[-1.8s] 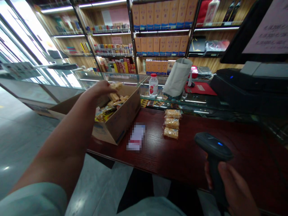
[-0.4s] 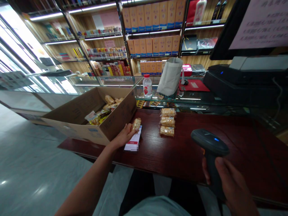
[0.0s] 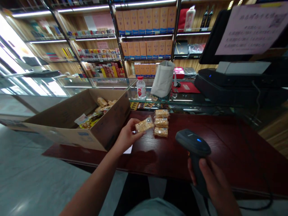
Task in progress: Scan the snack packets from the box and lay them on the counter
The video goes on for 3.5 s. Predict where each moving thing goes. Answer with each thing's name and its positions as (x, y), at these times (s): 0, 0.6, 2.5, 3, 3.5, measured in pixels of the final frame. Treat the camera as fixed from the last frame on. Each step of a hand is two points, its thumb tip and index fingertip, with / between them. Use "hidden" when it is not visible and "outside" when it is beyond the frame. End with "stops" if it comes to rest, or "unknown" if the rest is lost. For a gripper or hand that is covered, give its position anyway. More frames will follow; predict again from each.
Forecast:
handheld barcode scanner: (195, 149) (196, 150) hidden hidden (199, 141)
yellow snack packet: (144, 125) (162, 125) (160, 141) stops
yellow snack packet: hidden hidden hidden (102, 93) (143, 111)
left hand: (145, 133)/(141, 125) (156, 127)/(155, 117) unknown

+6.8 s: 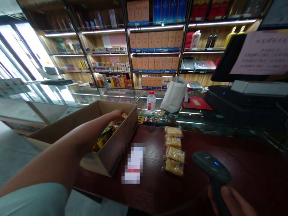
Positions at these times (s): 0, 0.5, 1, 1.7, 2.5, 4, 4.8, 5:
handheld barcode scanner: hidden (201, 158) (217, 140) (206, 154) (216, 155) (206, 143) (204, 159) (202, 162)
yellow snack packet: hidden hidden (128, 99) (170, 133) (179, 142) (177, 144) stops

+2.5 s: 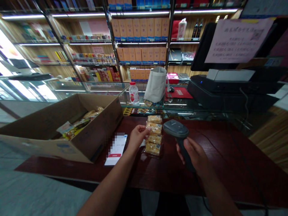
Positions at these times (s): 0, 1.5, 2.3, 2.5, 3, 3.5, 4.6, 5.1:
handheld barcode scanner: (178, 134) (176, 126) (168, 138) (166, 140) (168, 140) (180, 136) (175, 126) (174, 125)
yellow snack packet: hidden hidden (136, 125) (138, 125) (142, 125) (154, 122) stops
right hand: (182, 139)/(179, 151) (179, 127)/(174, 132) (172, 145)/(169, 154) (169, 148)/(167, 157) (172, 147)/(171, 158) (183, 140)/(176, 142) (178, 128)/(174, 134) (177, 126)/(172, 134)

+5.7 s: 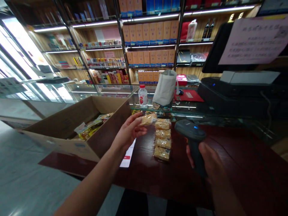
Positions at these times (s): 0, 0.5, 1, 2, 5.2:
handheld barcode scanner: (192, 136) (189, 147) (187, 148) (201, 150) (187, 124)
yellow snack packet: (148, 119) (153, 124) (156, 126) (163, 164) (158, 163)
left hand: (143, 119)/(143, 115) (152, 123)/(148, 121) (154, 123)/(150, 120) (161, 156)/(155, 160) (117, 99)/(120, 94)
right hand: (198, 142)/(189, 149) (196, 158)/(189, 168) (194, 158)/(189, 170) (209, 158)/(197, 159) (188, 130)/(183, 132)

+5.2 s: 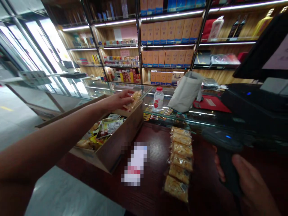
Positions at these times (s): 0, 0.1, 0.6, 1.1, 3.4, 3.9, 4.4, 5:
handheld barcode scanner: (224, 147) (228, 148) (255, 184) outside hidden hidden hidden (246, 213)
yellow snack packet: (135, 100) (142, 103) (179, 142) (192, 155) (182, 179) stops
yellow snack packet: hidden hidden hidden hidden hidden (99, 98) (158, 139) (182, 151)
left hand: (133, 101)/(136, 95) (140, 102)/(145, 99) (180, 153)/(171, 139) (180, 155)/(180, 147) unknown
right hand: (228, 156)/(216, 156) (235, 157)/(220, 161) (282, 208)/(249, 212) outside unknown

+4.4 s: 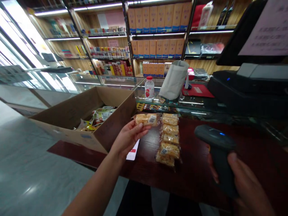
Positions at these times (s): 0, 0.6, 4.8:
handheld barcode scanner: hidden (206, 157) (226, 158)
yellow snack packet: (147, 119) (168, 128) (171, 140)
left hand: (147, 124)/(145, 120) (164, 130)/(159, 122) (146, 141)/(146, 134)

